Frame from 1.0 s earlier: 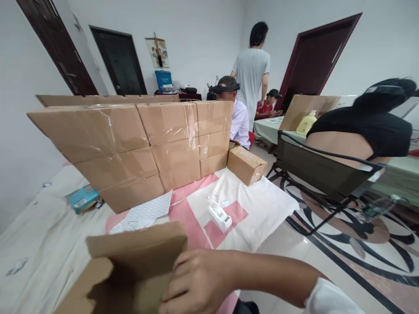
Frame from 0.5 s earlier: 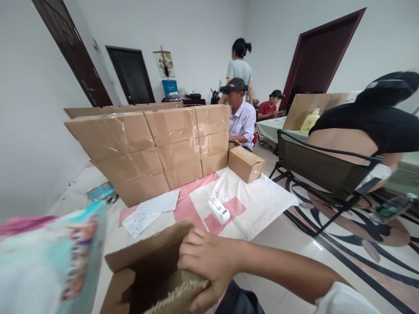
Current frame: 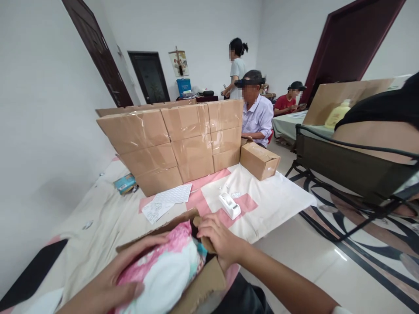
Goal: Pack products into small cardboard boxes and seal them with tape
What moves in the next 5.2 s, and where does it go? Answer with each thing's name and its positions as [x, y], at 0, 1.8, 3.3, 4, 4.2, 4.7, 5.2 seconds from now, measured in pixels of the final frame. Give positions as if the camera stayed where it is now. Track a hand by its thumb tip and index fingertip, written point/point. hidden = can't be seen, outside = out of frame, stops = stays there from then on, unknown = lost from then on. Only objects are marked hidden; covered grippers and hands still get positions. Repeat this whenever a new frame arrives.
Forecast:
cardboard box with scribbled flaps: [180, 266] [166, 263] [171, 247] [159, 250] stops
pink, white and teal soft package: [160, 270] [180, 260] hidden hidden hidden hidden hidden
left hand: [145, 277]/[161, 241] [170, 266]/[176, 263] [165, 267]/[167, 242] [245, 224]/[245, 206] [236, 213]/[232, 195] [237, 212]/[223, 194] [238, 214]/[224, 194]
right hand: [199, 276]/[194, 239] [196, 274]/[188, 244] [231, 209]/[227, 204] [234, 196]/[233, 204] [230, 197]/[233, 205] [229, 204]/[231, 207] [228, 203]/[237, 209]

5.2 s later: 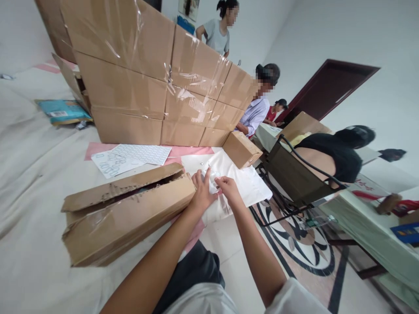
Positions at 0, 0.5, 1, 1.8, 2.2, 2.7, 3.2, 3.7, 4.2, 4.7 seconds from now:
cardboard box with scribbled flaps: [128, 209] [128, 209] [128, 209] [128, 209] [128, 209] [128, 209] [128, 209] [141, 206] [141, 204] [139, 203]
strip of clear tape: hidden hidden hidden hidden hidden hidden [220, 191] [119, 236] [81, 227] [87, 219]
left hand: [217, 191]/[210, 169] [218, 191]/[208, 169] [214, 192]/[208, 170] [216, 189]/[206, 170] [217, 189]/[206, 170] [219, 193]/[221, 187] [225, 194]/[223, 197] [78, 224]/[108, 239] [27, 196]/[52, 230] [85, 217]/[70, 219]
right hand: [214, 178]/[220, 187] [216, 185]/[224, 192] [216, 187]/[224, 191] [217, 187]/[222, 194] [218, 189]/[223, 196] [231, 191]/[223, 197] [223, 192]/[219, 192] [176, 186]/[165, 181] [178, 186]/[168, 185] [177, 186]/[168, 185]

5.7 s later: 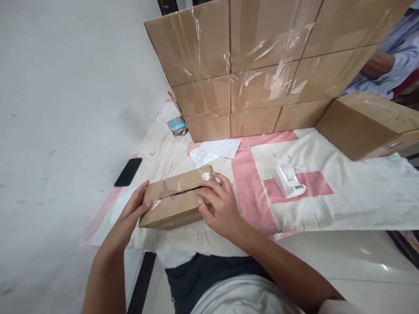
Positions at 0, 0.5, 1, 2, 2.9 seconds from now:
cardboard box with scribbled flaps: [178, 199] [182, 199] [165, 193] stops
small white label sticker: hidden hidden hidden [197, 159] [204, 177]
left hand: [151, 196]/[148, 182] [152, 192]/[149, 182] [141, 171]/[141, 169] [144, 171]/[143, 174] [143, 175]/[141, 176]
right hand: [202, 200]/[194, 196] [217, 153]/[214, 155] [200, 163]/[200, 161] [200, 158]/[198, 161] [203, 179]/[198, 166]

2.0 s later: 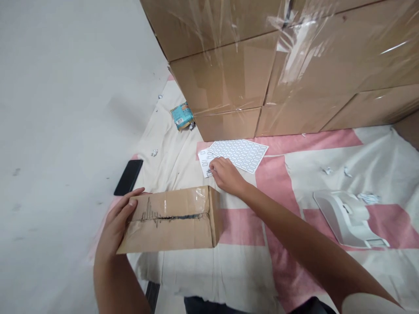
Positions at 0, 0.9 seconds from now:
small white label sticker: [210, 170] [221, 206]
right hand: [214, 170]/[211, 172] [219, 209]/[212, 188]

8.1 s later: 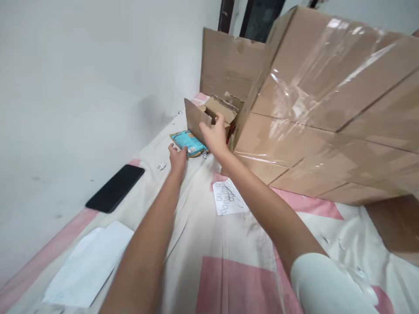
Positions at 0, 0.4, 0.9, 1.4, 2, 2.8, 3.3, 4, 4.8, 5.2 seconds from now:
cardboard box with notched flaps: [209, 120] [196, 113] outside [275, 289] [303, 294] outside outside outside outside [277, 304]
teal and yellow snack bag: [183, 143] [182, 142] [43, 32] outside outside [261, 280] outside outside hidden hidden
right hand: [203, 129]/[212, 118] [195, 136]/[194, 139] [158, 117]/[147, 101] outside outside outside outside outside outside outside

